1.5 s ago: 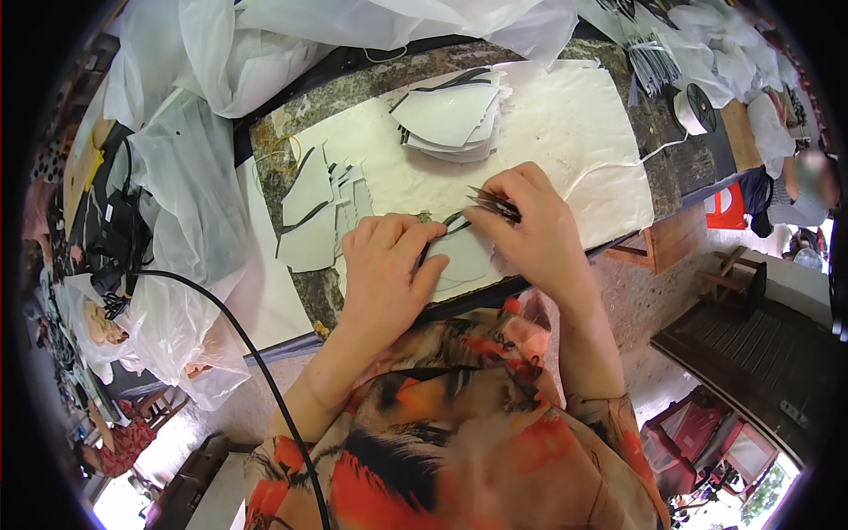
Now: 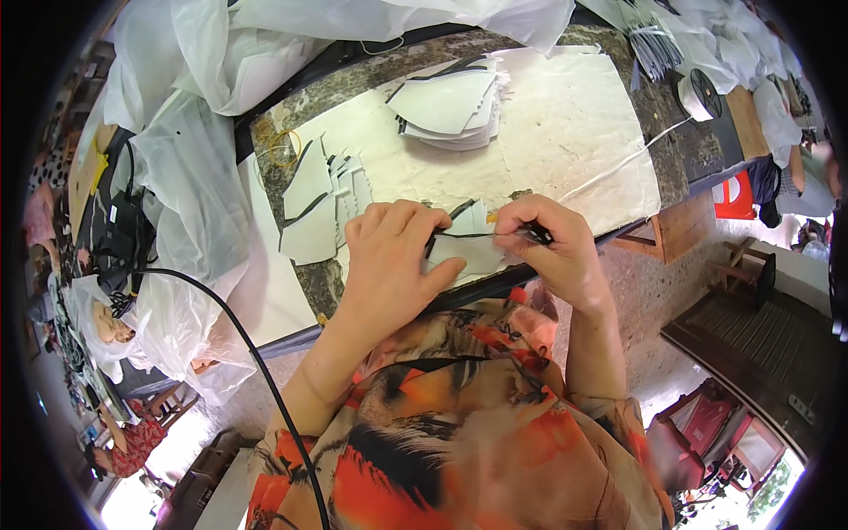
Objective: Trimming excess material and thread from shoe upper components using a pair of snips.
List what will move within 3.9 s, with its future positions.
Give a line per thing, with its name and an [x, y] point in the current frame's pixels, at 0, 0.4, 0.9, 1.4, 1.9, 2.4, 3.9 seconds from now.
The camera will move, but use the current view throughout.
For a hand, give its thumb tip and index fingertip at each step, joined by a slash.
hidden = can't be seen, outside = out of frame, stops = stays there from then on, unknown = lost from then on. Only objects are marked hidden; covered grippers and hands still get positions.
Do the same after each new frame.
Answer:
black thread snips: [534, 232] [557, 223] [576, 229] [524, 234] [524, 229] [459, 239] [459, 308]
grey shoe piece with black edge: [466, 254] [484, 255] [485, 268] [432, 281] [422, 291] [418, 300] [298, 223]
thin white tape: [617, 166] [634, 165] [648, 167] [626, 162] [613, 148] [596, 150] [589, 185]
left hand: [455, 264]/[444, 225] [457, 275]/[442, 226] [421, 237]/[425, 201] [446, 252]/[441, 246] [436, 255]/[440, 251] [427, 261]/[439, 249] [445, 271]/[442, 273]
right hand: [499, 241]/[502, 226] [518, 239]/[525, 223] [524, 248]/[531, 231] [496, 237]/[487, 220] [503, 231]/[493, 217] [474, 245]/[461, 231] [465, 305]/[447, 292]

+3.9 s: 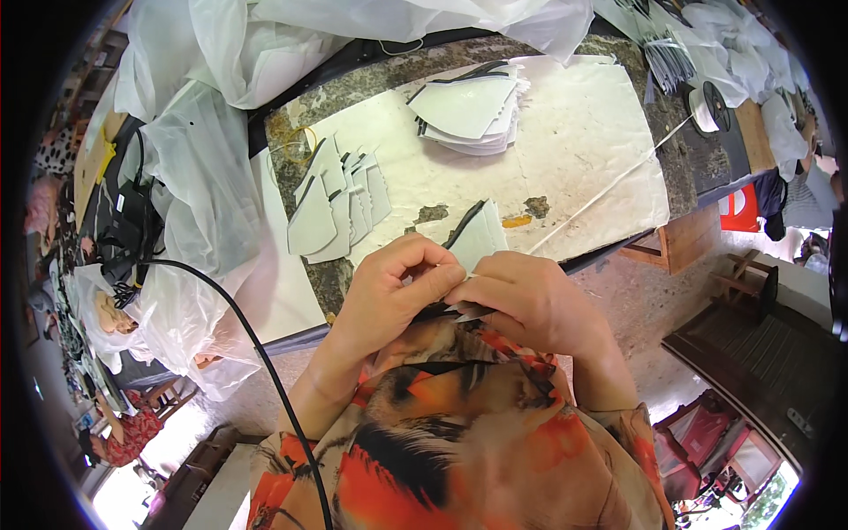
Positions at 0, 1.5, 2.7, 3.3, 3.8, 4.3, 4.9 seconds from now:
black thread snips: [470, 311] [457, 251] [468, 224] [463, 214] [478, 200] [483, 190] [491, 184]
grey shoe piece with black edge: [480, 241] [453, 275] [472, 263] [476, 259] [480, 254] stops
thin white tape: [603, 195] [596, 162] [603, 158] [605, 148] [612, 154] [617, 144] [620, 145]
left hand: [458, 275]/[455, 276] [445, 308]/[449, 278] [456, 292]/[454, 253] [462, 286]/[455, 249] [462, 281]/[461, 241] [463, 280]/[465, 232] unknown
right hand: [477, 309]/[460, 295] [452, 256]/[461, 250] [466, 235]/[484, 221] [464, 225]/[484, 210] [475, 211]/[482, 198] [490, 196]/[494, 193] [487, 196]/[501, 192]

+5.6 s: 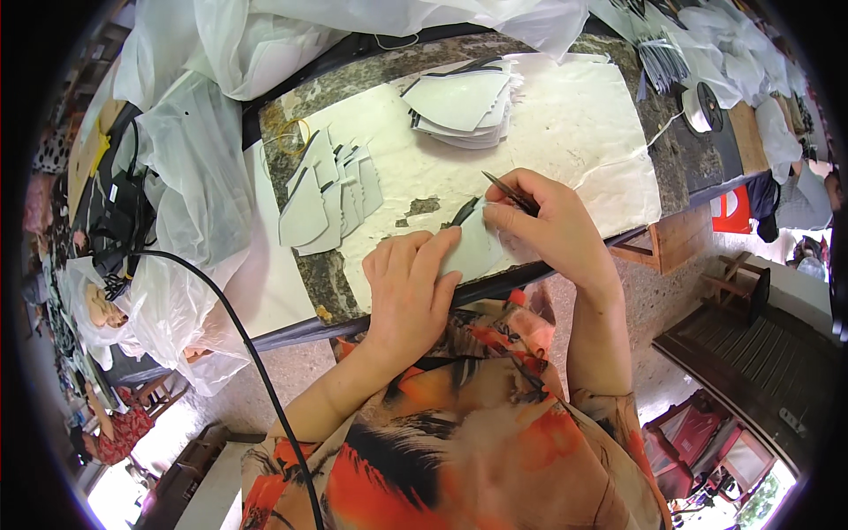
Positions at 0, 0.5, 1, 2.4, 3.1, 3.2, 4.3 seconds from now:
black thread snips: [511, 193] [521, 202] [530, 201] [462, 237] hidden hidden [486, 208]
grey shoe piece with black edge: [477, 245] [468, 261] [466, 265] [425, 303] [428, 303] [427, 302] [444, 281]
thin white tape: [632, 156] [619, 158] [616, 160] [603, 159] stops
left hand: [451, 277]/[448, 226] [442, 281]/[430, 213] [413, 274]/[435, 263] [437, 273]/[440, 258] [439, 267]/[446, 249] [439, 267]/[446, 248] [432, 281]/[416, 185]
right hand: [492, 212]/[496, 200] [490, 235]/[490, 214] [494, 236]/[496, 215] [481, 245]/[472, 234] [463, 221]/[460, 253] [462, 222]/[460, 253] [452, 231]/[458, 242]

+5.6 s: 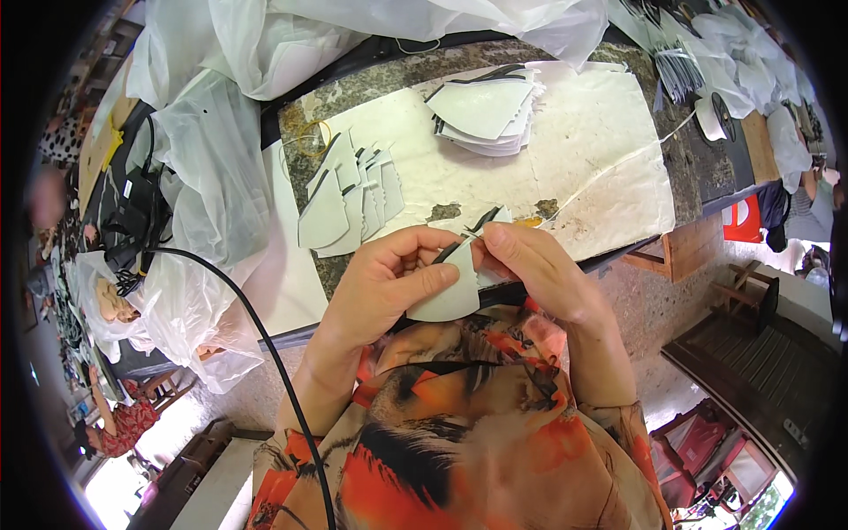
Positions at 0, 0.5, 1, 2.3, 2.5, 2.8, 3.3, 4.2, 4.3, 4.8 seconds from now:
black thread snips: [478, 235] [528, 207] [476, 310] [500, 231] [500, 226] [504, 228] [501, 226] [501, 215] stops
grey shoe piece with black edge: [448, 288] [410, 282] [332, 214] stops
grey shoe piece with black edge: [493, 245] [493, 245] [493, 245] [478, 263] [479, 264] [480, 265] [484, 264] [498, 257] stops
thin white tape: [616, 163] [620, 152] [607, 184] [626, 185] [626, 184] [625, 184] [624, 183] [634, 182] stops
left hand: [453, 271]/[458, 245] [405, 272]/[411, 240] [450, 269]/[462, 244] [459, 304]/[471, 275] [459, 304]/[470, 277] [457, 303]/[468, 276] [457, 302]/[468, 277] [467, 287]/[482, 251] [468, 286]/[484, 251] [476, 286]/[483, 247]
right hand: [490, 227]/[486, 272] [535, 196]/[511, 244] [480, 309]/[469, 297] [491, 244]/[499, 241] [490, 239]/[501, 233] [492, 239]/[502, 233] [490, 239]/[497, 231] [496, 229]/[503, 216] [494, 226]/[502, 213] [494, 220]/[503, 209]

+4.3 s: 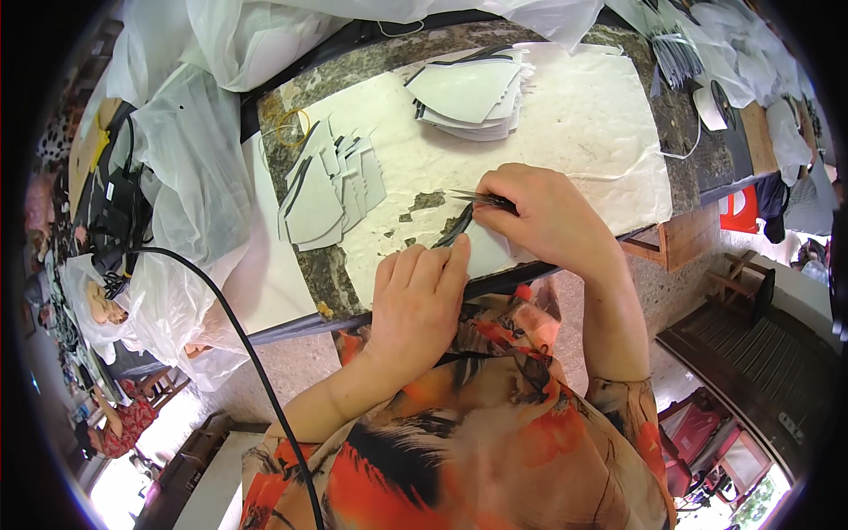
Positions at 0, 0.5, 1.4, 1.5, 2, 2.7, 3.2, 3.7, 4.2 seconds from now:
black thread snips: [488, 200] [488, 196] [503, 167] [501, 166] [497, 172] [520, 213] [529, 226] [536, 240] [535, 257]
grey shoe piece with black edge: [485, 248] [488, 246] [490, 241] [490, 240] [493, 242] [486, 249] [489, 261] [465, 276] [460, 272]
grey shoe piece with black edge: hidden hidden hidden hidden hidden hidden hidden [452, 273] [470, 286]
thin white tape: [632, 167] [635, 166] [640, 163] [639, 162] [641, 162] [646, 170] [643, 183] [625, 162] [624, 165]
left hand: [455, 277]/[470, 240] [463, 276]/[469, 236] [467, 269]/[478, 210] [465, 269]/[475, 207] [465, 269]/[477, 206] [474, 282]/[467, 227] [470, 287]/[478, 236] [460, 240]/[466, 240] [459, 236]/[463, 243]
right hand: [481, 214]/[489, 200] [480, 208]/[491, 196] [498, 184]/[506, 180] [500, 186]/[507, 182] [495, 186]/[505, 180] [512, 230]/[508, 199] [517, 250]/[516, 206] [497, 253]/[486, 233] [511, 260]/[499, 250]

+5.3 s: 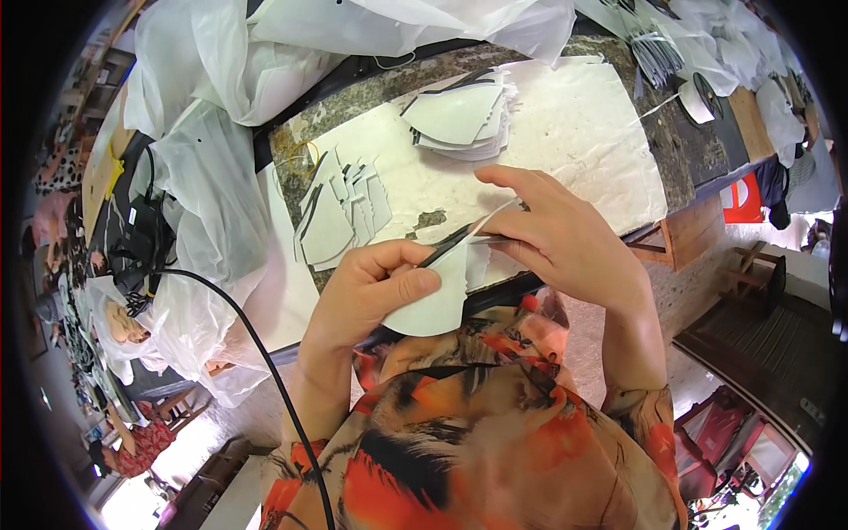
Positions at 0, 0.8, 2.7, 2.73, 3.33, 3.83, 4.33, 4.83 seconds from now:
black thread snips: [490, 238] [473, 213] [509, 275] [503, 267] [463, 245] [464, 241] [462, 240] [475, 238]
grey shoe piece with black edge: [435, 291] [445, 278] [342, 231] stops
grey shoe piece with black edge: [488, 262] [488, 262] [488, 262] [488, 262] [451, 275] [449, 273] [452, 272] [458, 271]
thin white tape: [604, 146] [615, 157] [599, 187] [600, 188] [598, 191] [598, 190] [599, 189] [605, 195]
left hand: [434, 278]/[439, 267] [443, 258]/[447, 247] [440, 284]/[438, 279] [443, 287]/[441, 281] [442, 299]/[442, 276] [439, 298]/[443, 275] [440, 296]/[442, 272] [442, 293]/[441, 255]
right hand: [503, 244]/[487, 227] [482, 203]/[474, 236] [465, 307]/[459, 288] [469, 300]/[464, 283] [447, 255]/[462, 252] [454, 252]/[463, 243] [453, 249]/[464, 242] [468, 248]/[478, 238]

